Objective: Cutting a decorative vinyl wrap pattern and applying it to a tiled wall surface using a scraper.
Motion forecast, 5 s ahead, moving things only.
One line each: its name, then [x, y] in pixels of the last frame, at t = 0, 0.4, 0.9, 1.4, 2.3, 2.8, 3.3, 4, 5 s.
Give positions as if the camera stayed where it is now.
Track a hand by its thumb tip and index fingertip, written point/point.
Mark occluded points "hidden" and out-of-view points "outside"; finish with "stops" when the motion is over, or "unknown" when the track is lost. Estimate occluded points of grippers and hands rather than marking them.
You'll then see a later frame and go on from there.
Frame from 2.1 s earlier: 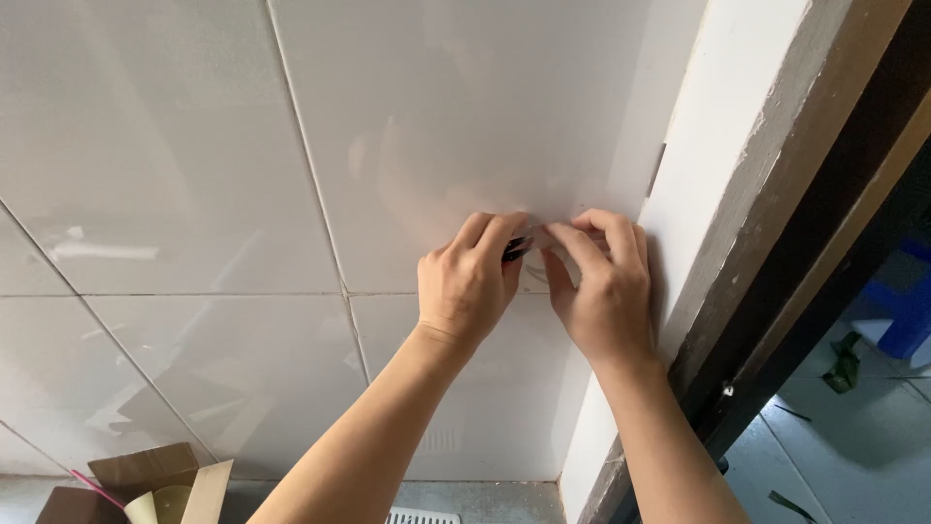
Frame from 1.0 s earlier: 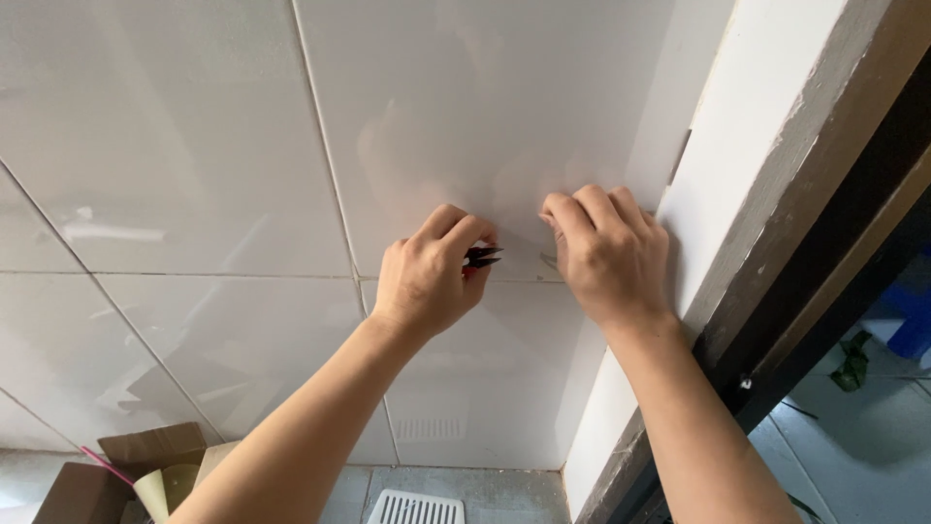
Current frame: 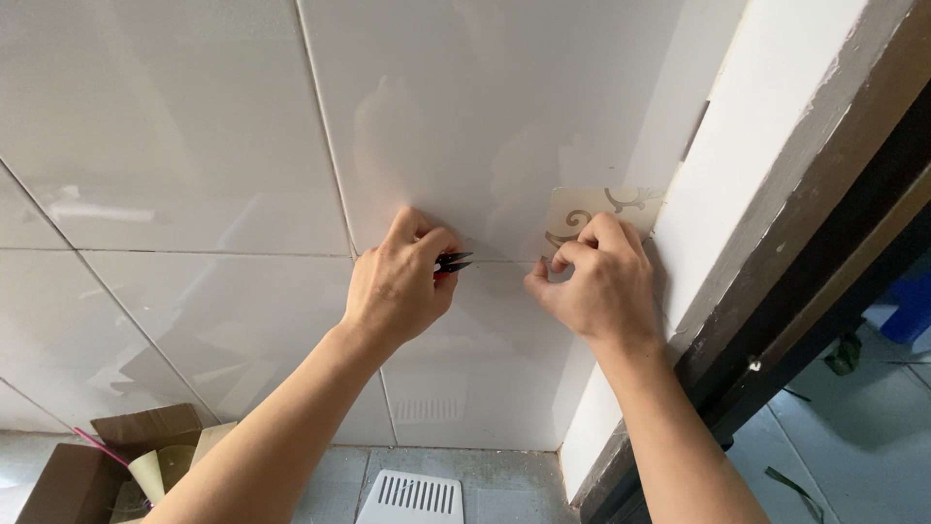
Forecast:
cream patterned vinyl square: [599, 218] [599, 220] [601, 221] [603, 220] [600, 226] [601, 227] [603, 227] [604, 226] [629, 230]
red thread snips: [445, 265] [446, 264] [451, 265] [451, 265] [451, 266] [452, 265] [452, 265] [453, 264] [575, 230]
left hand: [444, 271]/[450, 257] [445, 270]/[449, 257] [446, 273]/[450, 260] [448, 274]/[450, 261] [448, 277]/[448, 261] [448, 275]/[449, 260] [450, 273]/[451, 261] [459, 273]/[457, 259] [593, 242]/[582, 271]
right hand: [546, 265]/[559, 271] [548, 262]/[555, 270] [551, 269]/[562, 265] [559, 262]/[563, 263] [552, 263]/[552, 267] [549, 265]/[554, 263] [557, 257]/[561, 267] [559, 250]/[571, 271] [613, 285]/[618, 312]

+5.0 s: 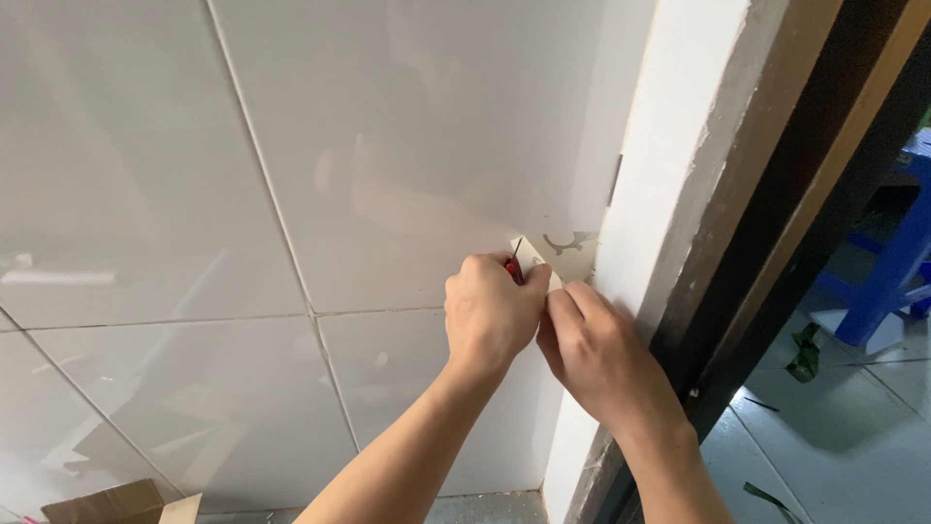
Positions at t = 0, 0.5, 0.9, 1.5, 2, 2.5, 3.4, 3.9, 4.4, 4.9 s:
cream patterned vinyl square: [559, 262] [569, 265] [553, 301] [526, 295] [519, 259] [528, 276] outside outside outside outside
red thread snips: [512, 266] [536, 282] [511, 313] [480, 251] [470, 233] [502, 237] outside outside outside outside
left hand: [530, 276]/[521, 304] [553, 286]/[543, 312] [521, 315]/[502, 313] [500, 285]/[501, 238] [485, 247]/[478, 235] [512, 253]/[503, 245] outside outside outside outside
right hand: [552, 313]/[558, 338] [566, 344]/[566, 340] [561, 362]/[570, 351] [557, 303]/[548, 305] [541, 301]/[539, 286] [532, 315]/[538, 298] outside/[363, 495] outside outside outside

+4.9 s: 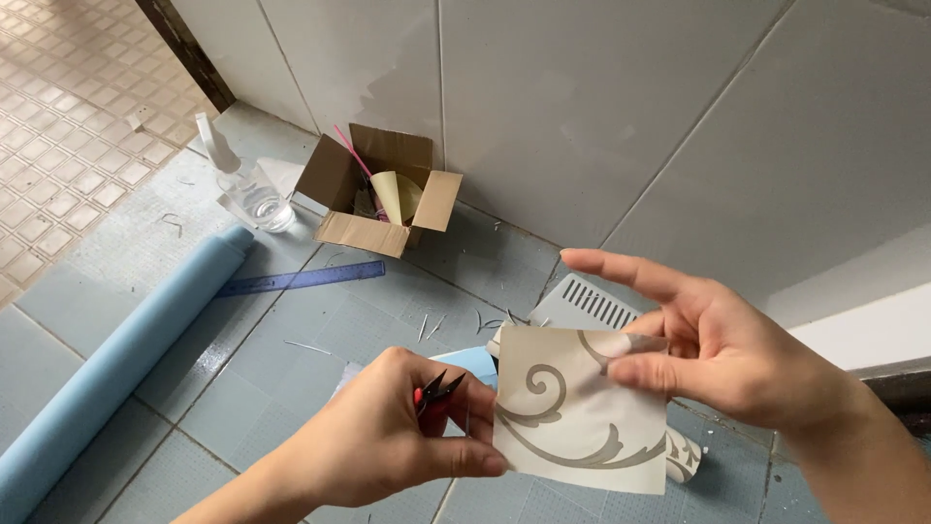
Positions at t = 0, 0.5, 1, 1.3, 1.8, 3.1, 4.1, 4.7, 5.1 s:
cream patterned vinyl square: [580, 408] [589, 390] [568, 365] [545, 382] [511, 333] [532, 410] [526, 396] [519, 403] [515, 391]
red thread snips: [428, 396] [394, 375] [418, 381] [447, 313] [396, 288] [468, 361] [459, 380] [462, 371] [381, 277]
left hand: [502, 472]/[500, 445] [451, 420]/[449, 396] [446, 390]/[465, 363] [505, 345]/[501, 346] [459, 308]/[462, 316] [481, 374]/[487, 330] [491, 388]/[483, 336] [483, 381]/[484, 333] [389, 297]/[404, 274]
right hand: [624, 374]/[569, 260] [625, 399]/[580, 293] [600, 383]/[591, 307] [574, 381]/[550, 257] [599, 319]/[577, 285] [535, 357]/[521, 320] [526, 371]/[509, 356] [524, 373]/[508, 354] [536, 350]/[522, 337]

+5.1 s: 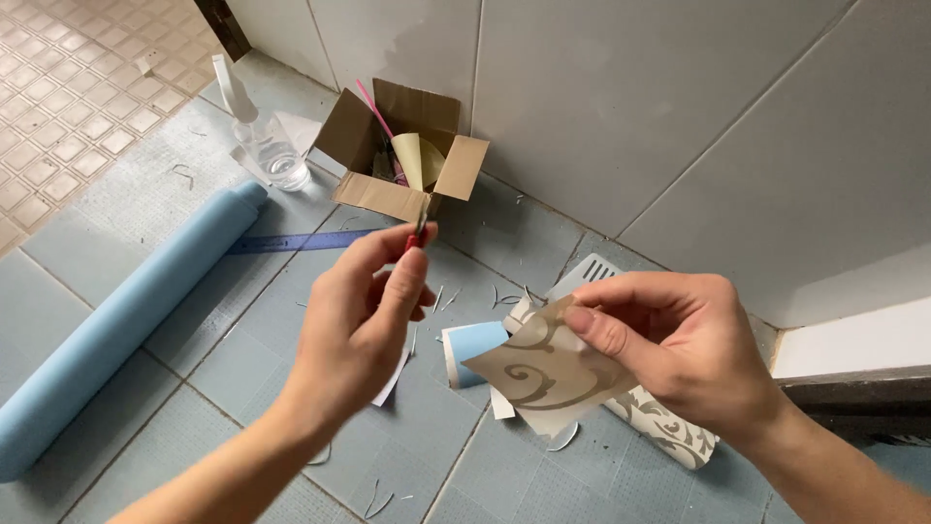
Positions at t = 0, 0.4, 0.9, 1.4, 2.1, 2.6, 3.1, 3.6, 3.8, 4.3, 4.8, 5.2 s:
cream patterned vinyl square: [553, 367] [577, 311] [776, 199] outside outside outside outside outside outside outside outside outside
red thread snips: [416, 240] [415, 450] hidden hidden hidden hidden hidden hidden hidden hidden hidden hidden
left hand: [425, 261]/[438, 239] [404, 462]/[413, 435] [711, 215]/[702, 231] outside outside outside outside outside outside outside outside outside
right hand: [578, 326]/[562, 312] [606, 326]/[606, 258] [798, 248]/[882, 138] outside outside outside outside outside outside outside outside outside

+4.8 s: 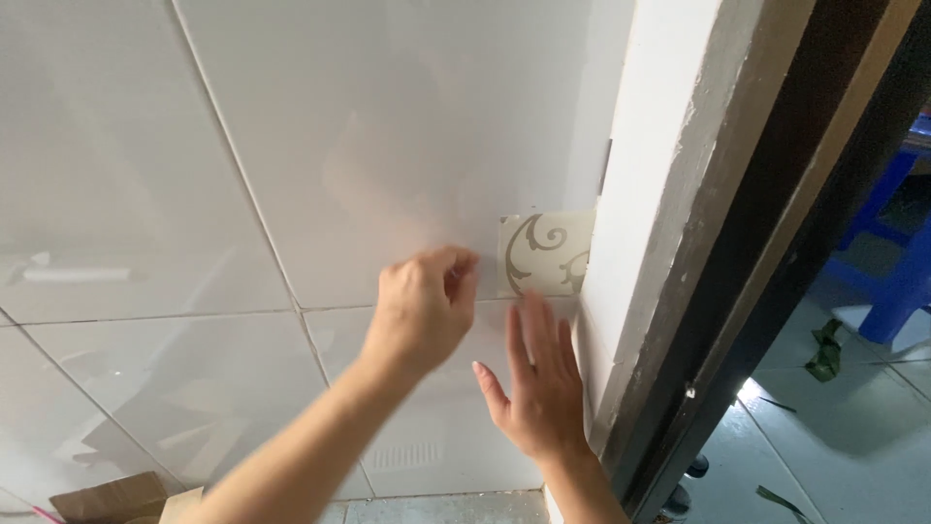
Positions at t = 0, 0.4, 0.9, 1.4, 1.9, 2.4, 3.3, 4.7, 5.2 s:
white slotted plastic scraper: outside outside outside outside outside outside outside outside [442, 467]
left hand: [463, 277]/[469, 267] [538, 327]/[509, 295] [517, 298]/[517, 303] [521, 302]/[516, 308] [516, 303]/[505, 308] [492, 306]/[471, 305] [420, 376]/[455, 339] outside unknown
right hand: [478, 364]/[512, 307] [533, 354]/[551, 314] [538, 355]/[558, 315] [577, 340]/[603, 282] [566, 343]/[593, 286] [532, 361]/[542, 296] [488, 291]/[526, 236] [535, 307]/[600, 265] [498, 340]/[558, 287]

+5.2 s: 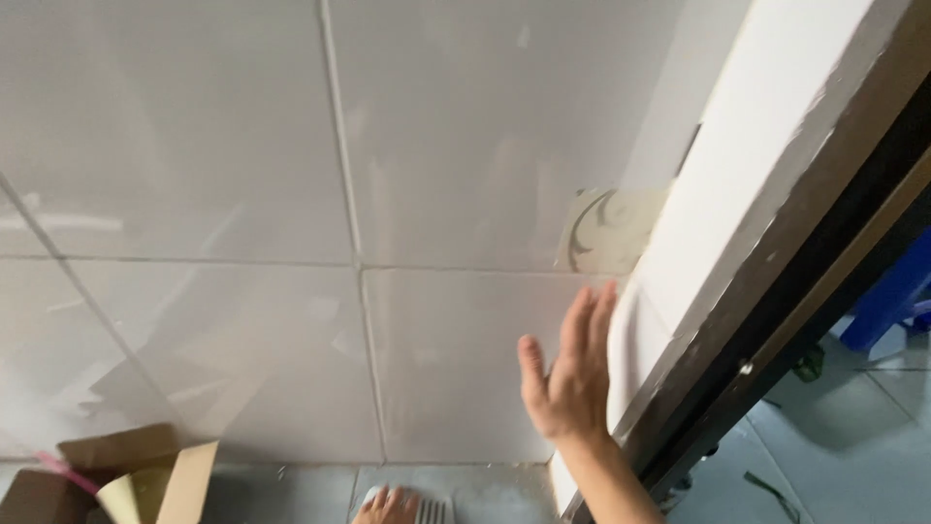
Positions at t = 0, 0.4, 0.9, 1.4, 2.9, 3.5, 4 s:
white slotted plastic scraper: [473, 458] [527, 380] [618, 246] [546, 257] [578, 246] [238, 471] outside
right hand: [531, 334]/[591, 283] [541, 331]/[599, 279] [623, 420]/[629, 352] [614, 312]/[656, 219] [650, 305]/[664, 262] [396, 433]/[386, 423] outside

